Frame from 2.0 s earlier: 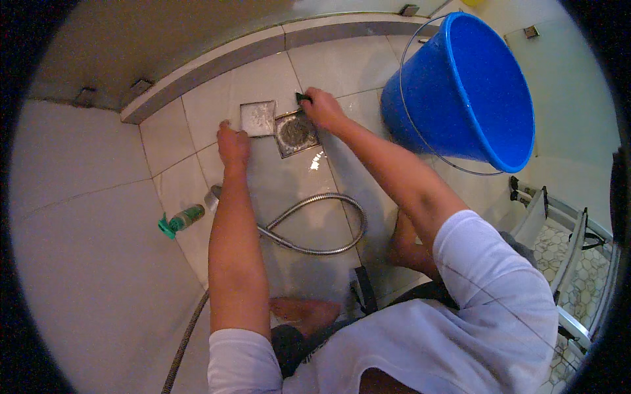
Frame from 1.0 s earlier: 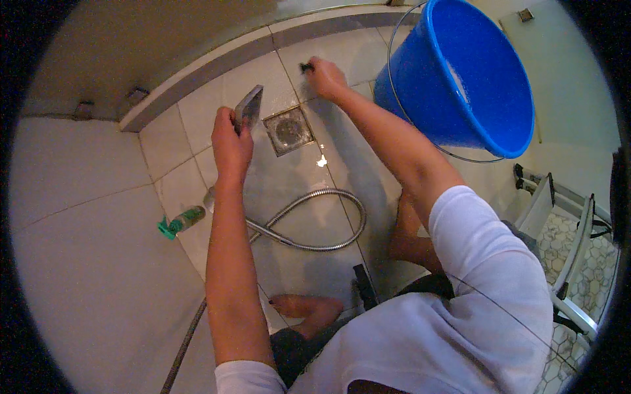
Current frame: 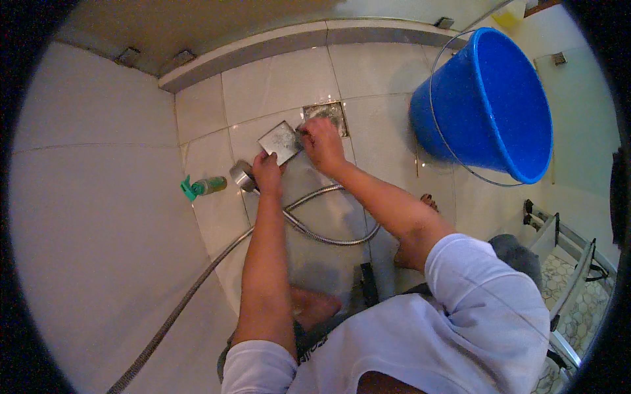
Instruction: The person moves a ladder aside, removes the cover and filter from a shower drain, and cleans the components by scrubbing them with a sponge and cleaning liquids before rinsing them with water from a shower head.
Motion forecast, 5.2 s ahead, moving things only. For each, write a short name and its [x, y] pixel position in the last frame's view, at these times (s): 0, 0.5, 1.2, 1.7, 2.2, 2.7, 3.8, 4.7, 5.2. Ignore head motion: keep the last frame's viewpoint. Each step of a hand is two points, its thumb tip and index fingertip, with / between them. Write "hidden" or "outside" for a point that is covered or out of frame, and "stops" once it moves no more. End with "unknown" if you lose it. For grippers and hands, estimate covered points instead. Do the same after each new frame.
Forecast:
square metal drain cover: [281, 143] [277, 149] [310, 121] [287, 136] stops
dark green scouring pad: [302, 133] [335, 144] [327, 84] [302, 87] [301, 85] [300, 91] [289, 101] [292, 99] [305, 94]
white cleaner bottle with red cap: hidden hidden hidden hidden hidden hidden [161, 112] [228, 76] [255, 65]
left hand: [273, 152]/[270, 151] [269, 158]/[264, 155] [311, 148]/[305, 132] unknown
right hand: [310, 138]/[308, 128] [338, 148]/[337, 140] [327, 85]/[324, 78] [289, 89]/[292, 82] [287, 86]/[294, 77] [268, 92]/[272, 89] [261, 115]/[253, 93] [262, 107]/[259, 85] [266, 98]/[271, 73]

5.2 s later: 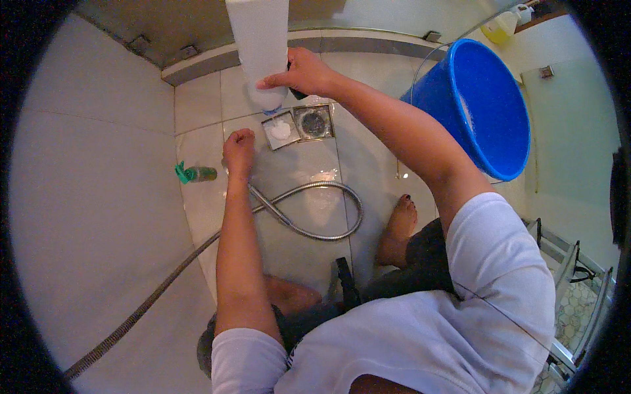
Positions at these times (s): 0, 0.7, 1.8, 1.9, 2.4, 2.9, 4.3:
square metal drain cover: [281, 130] [281, 128] [275, 140] [271, 141] [272, 138] [279, 135] [278, 144]
dark green scouring pad: [296, 87] [359, 104] [272, 143] [272, 137] [268, 143] [278, 135] [281, 148]
white cleaner bottle with red cap: [261, 47] [354, 77] [376, 83] stops
green spray bottle: [196, 174] [196, 174] [196, 174] [196, 174] [196, 174] [187, 181] [300, 149]
left hand: [250, 132]/[248, 133] [268, 144]/[260, 147] [271, 157]/[263, 154] [270, 157]/[261, 154] [270, 155]/[260, 150] [178, 175]/[165, 169] [290, 169]/[283, 163]
right hand: [260, 89]/[266, 68] [348, 71]/[344, 82] [279, 148]/[269, 136] [280, 144]/[270, 133] [273, 147]/[266, 141] [210, 193]/[197, 156] [300, 163]/[307, 150]

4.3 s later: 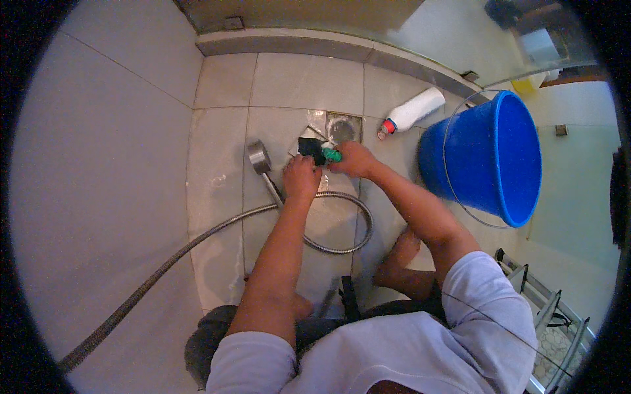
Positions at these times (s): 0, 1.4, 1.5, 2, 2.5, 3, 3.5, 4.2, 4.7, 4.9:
square metal drain cover: [310, 145] [305, 150] [306, 151] [297, 153] [296, 155] [300, 154] [304, 153] [299, 154] stops
dark green scouring pad: [312, 150] [305, 151] [305, 152] [295, 153] [296, 155] [300, 155] [304, 154] [299, 155] stops
green spray bottle: [337, 156] [331, 168] [335, 166] [347, 160] [420, 157] [411, 137] stops
left hand: [316, 172]/[310, 164] [302, 167]/[296, 157] [302, 168]/[296, 158] [293, 166]/[285, 158] [291, 163]/[284, 157] [294, 163]/[288, 159] stops
right hand: [329, 169]/[337, 158] [313, 179]/[322, 168] [312, 178]/[323, 168] [316, 174]/[325, 161] [383, 152]/[387, 133] [340, 142]/[342, 138] [341, 143]/[346, 142] [358, 138]/[360, 138] [355, 138]/[356, 135] [356, 141]/[353, 137]

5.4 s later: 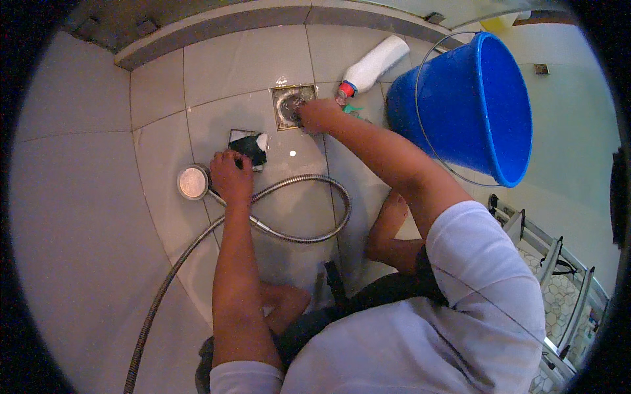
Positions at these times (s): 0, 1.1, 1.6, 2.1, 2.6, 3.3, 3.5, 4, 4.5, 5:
dark green scouring pad: [247, 151] [248, 149] [248, 149] [248, 148] [247, 148] [248, 148] [248, 148] [247, 149] [243, 139] [248, 149]
left hand: [243, 156]/[236, 158] [243, 156]/[236, 157] [244, 157]/[236, 158] [242, 157]/[236, 158] [242, 157]/[235, 157] [243, 157]/[236, 158] [243, 157]/[236, 158] [239, 155]/[230, 150] [227, 156]/[224, 156] [229, 159]/[226, 157]
right hand: [311, 120]/[306, 114] [280, 110]/[284, 115] [308, 121]/[303, 116] [312, 114]/[312, 113] [301, 97]/[300, 92] [298, 101]/[292, 94] [303, 107]/[300, 102] [273, 126]/[269, 115] [247, 154]/[239, 142] [254, 158]/[246, 147]

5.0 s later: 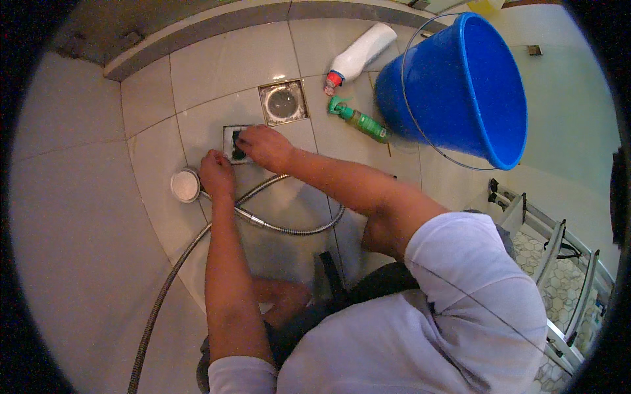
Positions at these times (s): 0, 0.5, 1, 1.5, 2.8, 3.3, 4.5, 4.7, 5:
square metal drain cover: [243, 144] [249, 142] [256, 146] [236, 151] [246, 144] [249, 139] [268, 140] stops
dark green scouring pad: [240, 145] [239, 156] [252, 150] [242, 156] [241, 141] [242, 143] [279, 100] [275, 137] [301, 110]
left hand: [222, 156]/[219, 155] [225, 155]/[223, 155] [234, 155]/[228, 157] [218, 163]/[215, 166] [230, 159]/[224, 158] [234, 154]/[230, 155] [250, 163]/[239, 153] [275, 162]/[270, 153] [268, 164]/[265, 157]
right hand: [246, 153]/[237, 143] [240, 163]/[238, 154] [256, 169]/[253, 163] [257, 158]/[254, 148] [254, 159]/[249, 150] [248, 158]/[245, 137] [283, 102]/[283, 98] [276, 139]/[276, 134] [296, 115]/[298, 114]

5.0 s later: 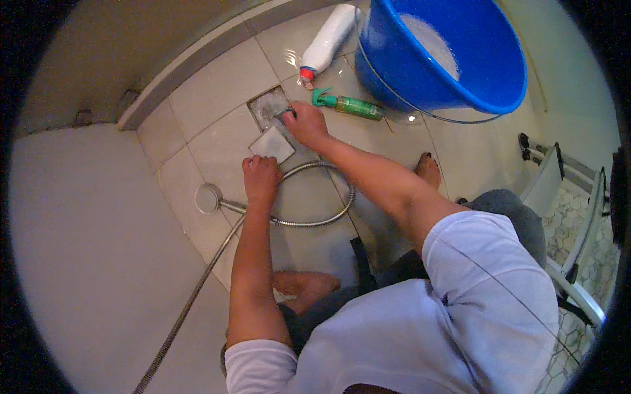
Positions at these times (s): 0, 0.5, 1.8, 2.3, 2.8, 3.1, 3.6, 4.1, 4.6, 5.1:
square metal drain cover: [271, 147] [265, 152] [247, 164] [248, 168] [251, 174] [246, 171] [251, 151] [243, 143] [243, 132] [235, 114]
dark green scouring pad: [286, 114] [269, 114] [286, 114] [320, 130] [320, 130] [320, 130] [320, 130] [304, 127] [255, 135] [259, 123]
left hand: [275, 169]/[271, 163] [276, 164]/[255, 140] [258, 172]/[231, 148] [259, 182]/[232, 150] [267, 182]/[230, 157] [263, 181]/[224, 172] [243, 157]/[224, 144] [234, 150]/[222, 130] [239, 139]/[228, 120] [234, 118]/[221, 101]
right hand: [284, 120]/[287, 118] [273, 120]/[278, 115] [284, 102]/[288, 102] [260, 167]/[256, 156] [259, 165]/[259, 157] [260, 165]/[260, 155] [267, 154]/[273, 147] [301, 136]/[299, 121] [258, 136]/[259, 132] [256, 114]/[253, 109]

